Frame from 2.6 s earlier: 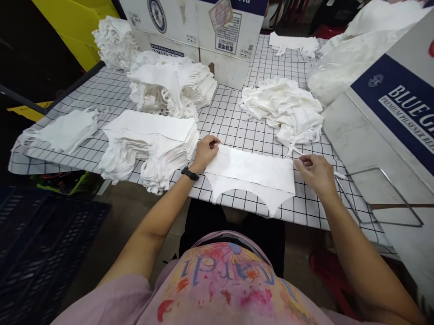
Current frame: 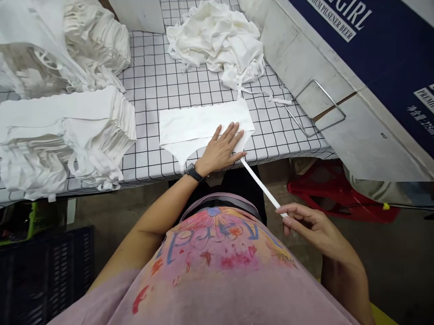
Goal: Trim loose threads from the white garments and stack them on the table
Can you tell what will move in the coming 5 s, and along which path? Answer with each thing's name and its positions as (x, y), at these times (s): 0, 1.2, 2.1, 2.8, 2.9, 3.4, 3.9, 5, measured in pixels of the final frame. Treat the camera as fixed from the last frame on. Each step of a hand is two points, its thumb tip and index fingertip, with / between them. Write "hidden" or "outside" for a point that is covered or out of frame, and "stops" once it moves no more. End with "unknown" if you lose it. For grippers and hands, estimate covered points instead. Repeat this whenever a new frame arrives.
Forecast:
left hand: (246, 154)/(244, 131) (227, 136)/(231, 127) (225, 130)/(227, 133) (226, 131)/(224, 138) stops
right hand: (281, 217)/(273, 212) (244, 156)/(242, 153) (228, 134)/(229, 138) stops

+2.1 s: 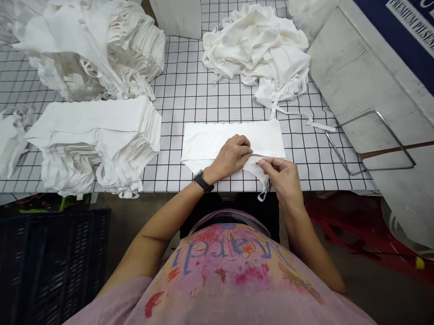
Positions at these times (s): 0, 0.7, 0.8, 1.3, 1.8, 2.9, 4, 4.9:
right hand: (257, 161)/(256, 164) (253, 158)/(255, 164) (253, 158)/(255, 164) (253, 156)/(257, 163) (253, 157)/(255, 161) (254, 158)/(258, 164) (255, 154)/(258, 155) (256, 158)/(259, 162)

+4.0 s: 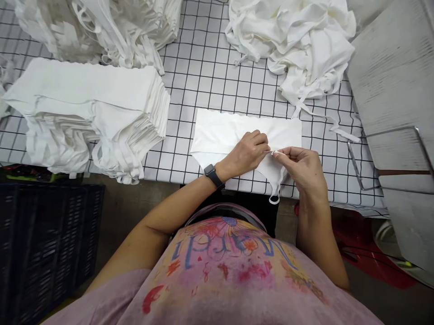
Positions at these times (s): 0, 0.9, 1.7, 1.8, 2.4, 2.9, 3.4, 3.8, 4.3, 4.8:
right hand: (272, 156)/(273, 156) (271, 160)/(273, 164) (269, 157)/(270, 159) (270, 155)/(270, 158) (271, 156)/(270, 162) (272, 155)/(272, 165) (280, 152)/(280, 161) (274, 156)/(274, 162) (273, 157)/(275, 166) (272, 158)/(278, 170)

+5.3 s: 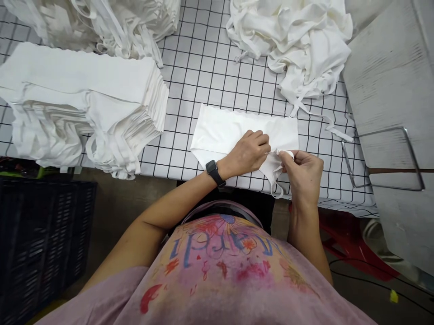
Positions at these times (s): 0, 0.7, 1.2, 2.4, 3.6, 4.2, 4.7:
left hand: (268, 152)/(265, 155) (280, 151)/(276, 154) (288, 148)/(270, 157) (285, 141)/(270, 150) (281, 151)/(271, 153) (267, 157)/(262, 163) (265, 160)/(262, 164)
right hand: (280, 152)/(279, 158) (275, 154)/(275, 158) (276, 156)/(279, 144) (276, 153)/(283, 139) (282, 148)/(277, 144) (273, 152)/(271, 152) (269, 155)/(267, 157)

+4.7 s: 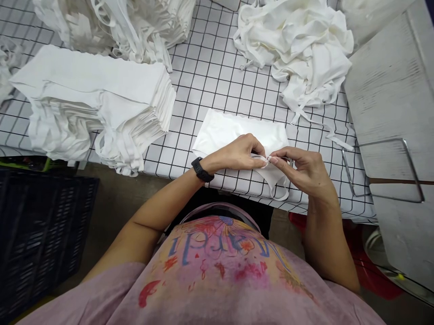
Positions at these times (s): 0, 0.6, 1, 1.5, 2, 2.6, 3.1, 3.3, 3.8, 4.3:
white camisole top with straps: (241, 142) (241, 142) (242, 142) (243, 142) (245, 145) (248, 146) (250, 147) (252, 147) (256, 149) (257, 146)
left hand: (265, 164)/(262, 168) (263, 164)/(260, 169) (267, 162)/(260, 166) (266, 159)/(263, 161) (265, 174)/(269, 167) (274, 139)/(272, 134) (269, 134)/(276, 130) (268, 134)/(274, 134) (285, 127)/(287, 129) (286, 133)/(305, 120)
right hand: (269, 159)/(267, 161) (267, 159)/(267, 161) (270, 162)/(269, 164) (276, 164)/(273, 166) (288, 201)/(289, 194) (274, 181)/(278, 175) (287, 181)/(285, 184) (287, 187)/(289, 191) (270, 213)/(271, 205) (273, 214)/(275, 201)

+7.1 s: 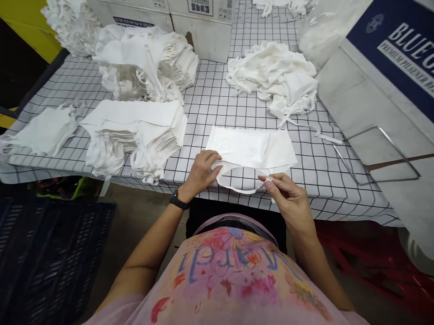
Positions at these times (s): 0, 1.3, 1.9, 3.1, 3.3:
left hand: (222, 165)/(222, 160) (243, 166)/(241, 169) (243, 167)/(242, 171) (221, 154)/(224, 150) (228, 142)/(232, 135)
right hand: (264, 183)/(259, 183) (246, 165)/(245, 173) (245, 166)/(247, 176) (285, 142)/(287, 138) (282, 134)/(284, 135)

